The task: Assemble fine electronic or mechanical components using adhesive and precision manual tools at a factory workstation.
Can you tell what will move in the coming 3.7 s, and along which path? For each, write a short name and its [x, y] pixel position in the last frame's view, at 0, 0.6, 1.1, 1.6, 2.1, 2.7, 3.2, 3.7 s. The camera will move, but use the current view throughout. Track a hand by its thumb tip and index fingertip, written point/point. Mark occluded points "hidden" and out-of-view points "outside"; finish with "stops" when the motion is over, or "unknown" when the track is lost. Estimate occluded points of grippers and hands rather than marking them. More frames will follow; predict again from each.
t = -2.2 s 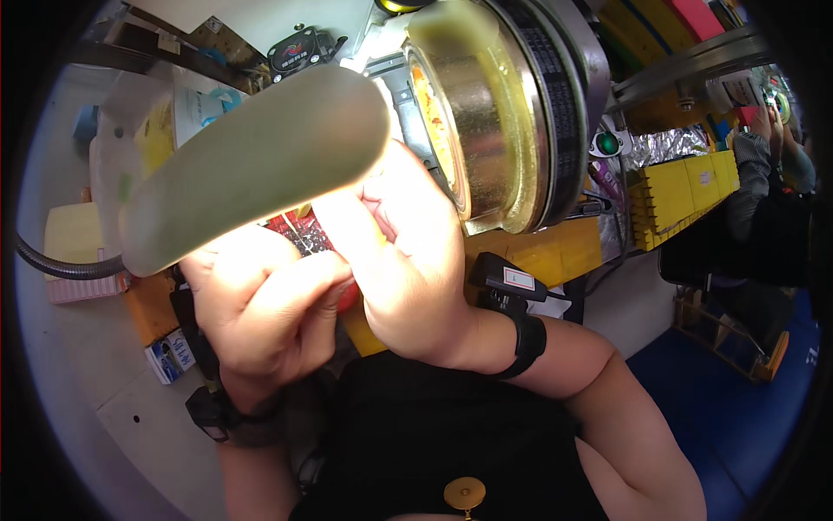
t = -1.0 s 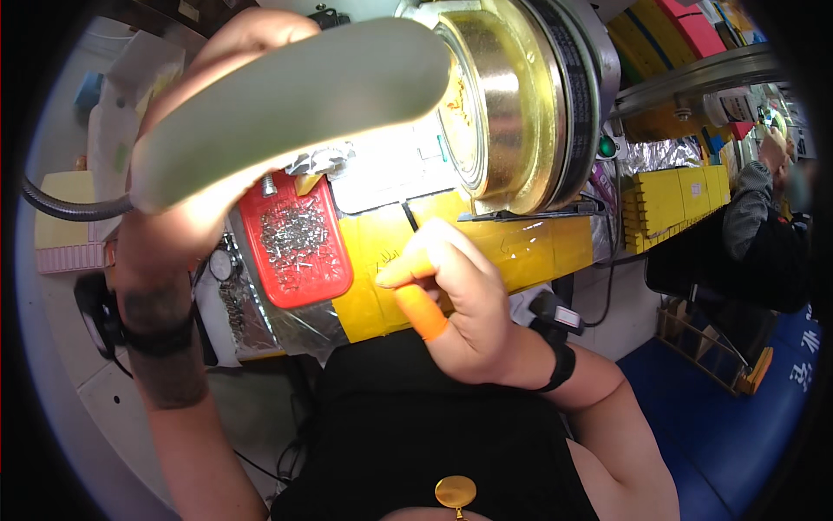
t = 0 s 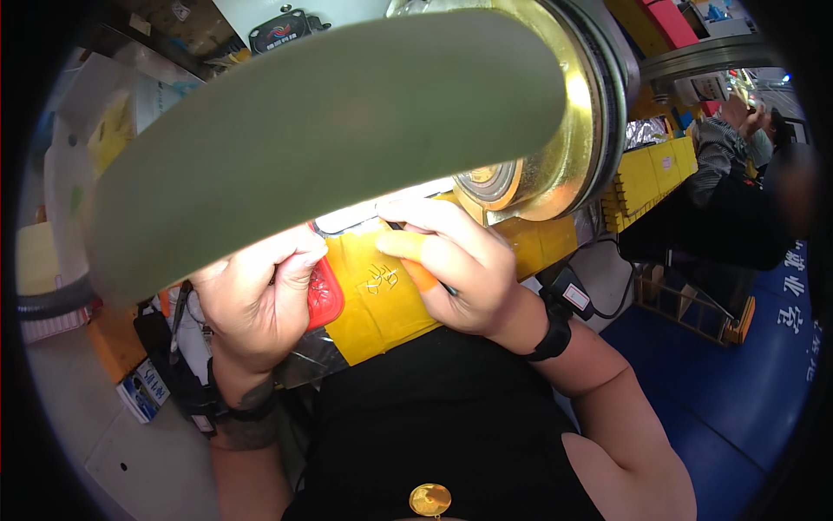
left hand: [303, 240]/[302, 237] [314, 226]/[313, 223] [306, 240]/[302, 238] [294, 237]/[292, 231] [294, 237]/[291, 238] [257, 260]/[233, 244] [212, 217]/[208, 185] [244, 246]/[227, 212]
right hand: [411, 247]/[395, 240] [442, 338]/[406, 306] [446, 330]/[416, 308] [493, 249]/[477, 234] [566, 200]/[571, 170] [565, 195]/[567, 179] [575, 188]/[588, 185] [576, 187]/[588, 183]

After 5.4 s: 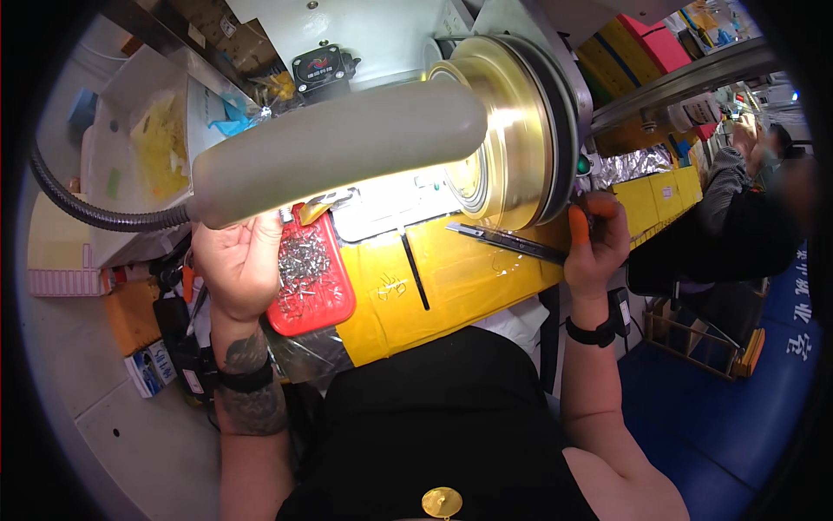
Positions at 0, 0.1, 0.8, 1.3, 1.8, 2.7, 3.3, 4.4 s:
black thread snips: hidden hidden [457, 364] [390, 259] [379, 256] [539, 236] [548, 239] [548, 239]
left hand: [265, 206]/[269, 176] [263, 206]/[267, 178] [216, 234]/[220, 168] [216, 235]/[225, 171] [176, 241]/[221, 228] [113, 125]/[115, 126] [274, 225]/[260, 149] [397, 147]/[379, 38]
right hand: [576, 211]/[588, 209] [575, 211]/[587, 209] [462, 379]/[450, 358] [397, 201]/[347, 253] [368, 197]/[346, 253] [542, 252]/[551, 232] [350, 204]/[349, 198] [381, 215]/[369, 211]

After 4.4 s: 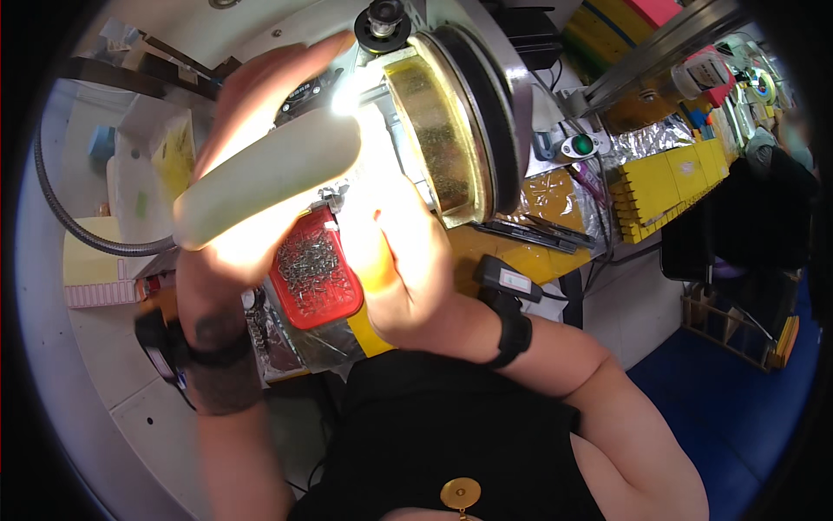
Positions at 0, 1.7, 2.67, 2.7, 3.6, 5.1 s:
black utility knife: [525, 234] [525, 234] [525, 234] [525, 234] [524, 231] [507, 300]
small glue bottle with needle tip: hidden [775, 263] [761, 167] [765, 146] hidden hidden
left hand: [331, 168]/[331, 61] [362, 238]/[354, 234] [339, 247]/[334, 238] [337, 247]/[332, 236] [335, 229]/[332, 219] [354, 235]/[350, 229]
right hand: [356, 221]/[347, 218] [809, 306]/[793, 234] [807, 201]/[795, 139] [802, 172]/[794, 131] [568, 252]/[576, 228] [538, 348]/[554, 290]

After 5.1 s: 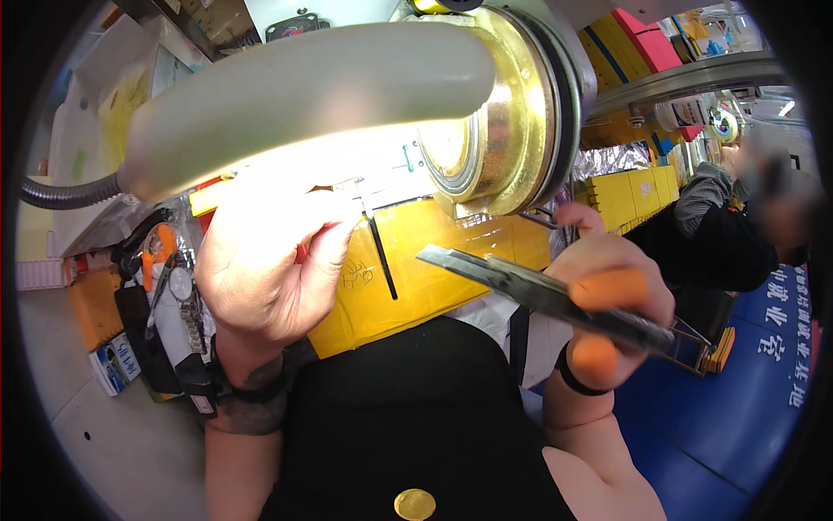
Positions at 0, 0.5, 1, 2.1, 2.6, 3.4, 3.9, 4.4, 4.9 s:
black utility knife: [547, 297] [480, 301] [481, 301] [501, 226] [517, 233] [556, 250] stops
fishing hook with tied line: [357, 201] [354, 196] [353, 194] [366, 207] [384, 209] [374, 199] hidden hidden hidden
left hand: [339, 214]/[340, 205] [336, 215]/[333, 207] [337, 214]/[335, 207] [332, 217]/[334, 212] [375, 220]/[365, 218] [363, 209]/[363, 209] [391, 143]/[373, 140] [325, 132]/[314, 119] [608, 221]/[657, 161]
right hand: [560, 346]/[573, 289] [444, 339]/[496, 287] [448, 331]/[490, 289] [529, 239]/[541, 218] [459, 213]/[497, 212] [435, 222]/[453, 212] [532, 111]/[539, 85] [479, 121]/[468, 101] [735, 306]/[737, 271]

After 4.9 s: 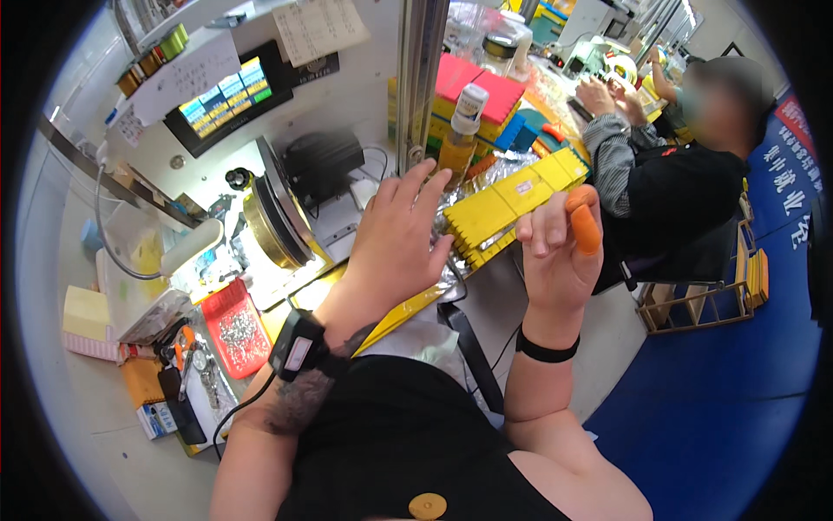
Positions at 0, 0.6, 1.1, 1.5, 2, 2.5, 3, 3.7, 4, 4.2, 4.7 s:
fishing hook with tied line: hidden hidden hidden hidden hidden hidden [368, 345] [370, 342] [374, 343] [378, 339] [373, 293]
left hand: [444, 242]/[445, 173] [461, 248]/[441, 165] [451, 248]/[425, 166] [442, 252]/[433, 192] [452, 260]/[442, 208] [360, 401]/[353, 358] [350, 344]/[341, 322] [353, 335]/[354, 340] [364, 338]/[357, 342] [366, 338]/[358, 341] [373, 318]/[372, 307]

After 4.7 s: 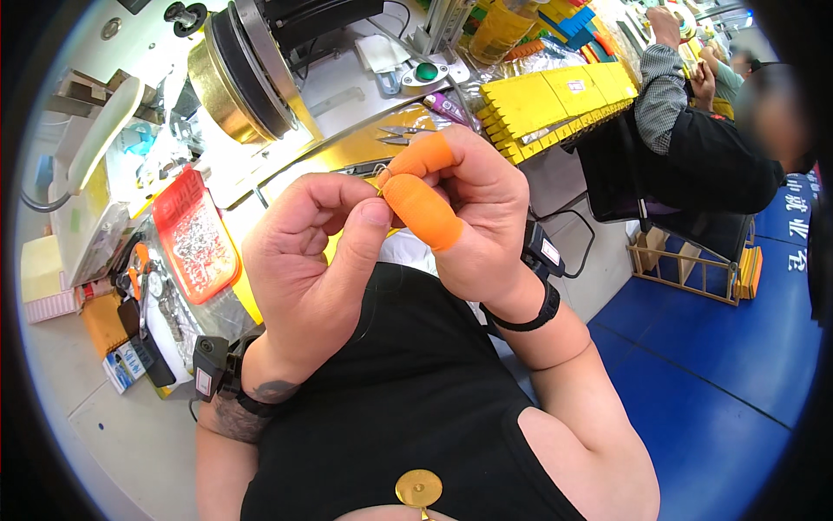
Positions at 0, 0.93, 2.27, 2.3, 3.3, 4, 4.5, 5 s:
purple lighter: [446, 108] [441, 109] [475, 157] [490, 164] [416, 182] [413, 183] [422, 182] [411, 179]
fishing hook with tied line: [383, 175] [367, 194] [341, 160] [344, 159] [366, 159] [360, 155] stops
left hand: [378, 216]/[377, 197] [348, 206]/[352, 219] [325, 201]/[313, 197] [325, 203]/[313, 199] [343, 200]/[332, 188] unknown
right hand: [391, 193]/[397, 183] [454, 114]/[451, 104] [461, 195]/[433, 161] [475, 208]/[449, 164] [417, 204]/[400, 201] [411, 201]/[403, 204] [398, 216]/[417, 196] [383, 217]/[420, 185]

